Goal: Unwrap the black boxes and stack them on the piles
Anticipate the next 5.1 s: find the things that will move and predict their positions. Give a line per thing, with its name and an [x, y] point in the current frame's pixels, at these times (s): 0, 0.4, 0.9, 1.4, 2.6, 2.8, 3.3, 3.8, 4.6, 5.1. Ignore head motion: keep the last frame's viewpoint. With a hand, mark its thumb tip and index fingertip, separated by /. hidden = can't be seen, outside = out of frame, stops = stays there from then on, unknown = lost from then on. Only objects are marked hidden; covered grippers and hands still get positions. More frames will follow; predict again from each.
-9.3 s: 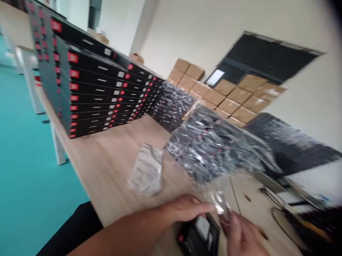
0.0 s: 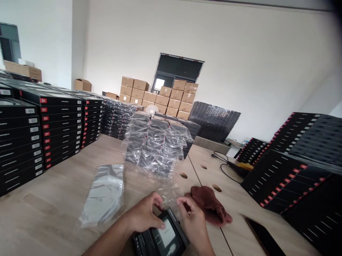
black charger box: [160, 235] [160, 235] [159, 233] [158, 231] [158, 220] [159, 218] [160, 216] [164, 207] [164, 204] [165, 202]
clear plastic sleeve: [169, 196] [171, 197] [168, 194] [167, 193] [171, 186] [171, 184] [169, 184] [172, 179] [166, 193] [165, 202]
left hand: [163, 231]/[163, 204] [163, 227]/[163, 201] [163, 223]/[165, 204] [161, 217]/[163, 206] [158, 200]/[160, 192] [155, 199]/[157, 188] [157, 197]/[161, 189] [159, 189]/[160, 182] [156, 202]/[156, 195] [150, 217]/[153, 204]
right hand: [178, 200]/[177, 201] [177, 200]/[176, 201] [173, 202]/[172, 203] [176, 205]/[173, 201] [182, 208]/[180, 209] [182, 206]/[180, 208] [180, 199]/[180, 201] [181, 195]/[181, 202] [170, 208]/[168, 196] [174, 202]/[173, 191]

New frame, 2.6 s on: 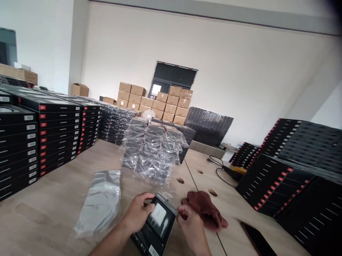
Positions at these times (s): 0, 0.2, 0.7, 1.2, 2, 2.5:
black charger box: [155, 226] [155, 224] [157, 222] [161, 213] [160, 209] [161, 208]
clear plastic sleeve: [168, 191] [168, 189] [165, 189] [168, 184] [163, 198] [161, 208]
left hand: [155, 205]/[157, 197] [152, 205]/[154, 194] [154, 203]/[158, 194] [155, 194]/[156, 188] [153, 207]/[153, 201] [147, 224]/[150, 211]
right hand: [178, 213]/[177, 214] [178, 211]/[176, 214] [176, 204]/[176, 206] [177, 200]/[177, 207] [166, 213]/[165, 201] [170, 207]/[169, 196]

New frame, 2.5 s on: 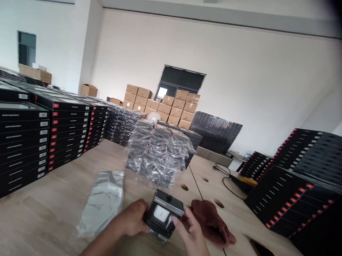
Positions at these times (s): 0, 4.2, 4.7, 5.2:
black charger box: [165, 215] [179, 185] stops
clear plastic sleeve: [165, 215] [179, 187] stops
black charger box: hidden [152, 206] [154, 201] [156, 196]
dark red cloth: [213, 222] [207, 215] [148, 207] [136, 211]
left hand: [149, 230]/[152, 216] [146, 186]/[154, 195] unknown
right hand: [175, 215]/[173, 203] [198, 211]/[203, 213] [136, 218]/[140, 209] [125, 212]/[139, 188]

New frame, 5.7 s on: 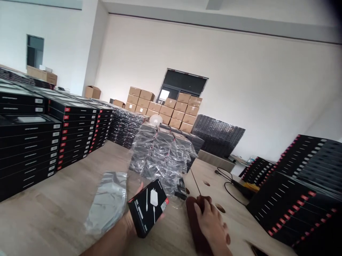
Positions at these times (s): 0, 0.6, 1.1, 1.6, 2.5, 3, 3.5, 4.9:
black charger box: [149, 207] [158, 220] [162, 226] [166, 231] [160, 240] [161, 245] [159, 242] hidden
clear plastic sleeve: hidden [102, 200] [107, 199] [128, 204] [169, 216] [172, 227] [178, 213] hidden
dark red cloth: [202, 222] hidden hidden [210, 223] stops
left hand: [145, 187]/[157, 195] [166, 205]/[164, 198] unknown
right hand: [198, 202]/[202, 199] [130, 185]/[128, 186] [125, 187]/[125, 193] unknown

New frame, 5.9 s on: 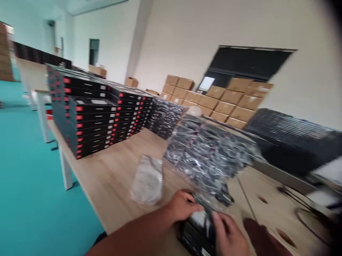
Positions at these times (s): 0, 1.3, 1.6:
black charger box: [198, 230] [194, 239] [192, 241]
clear plastic sleeve: [207, 208] [217, 222] [213, 218]
left hand: [203, 209]/[198, 211] [196, 224]/[196, 209] [197, 231]/[195, 213]
right hand: [212, 217]/[211, 218] [224, 224]/[221, 227] [218, 221]/[215, 230]

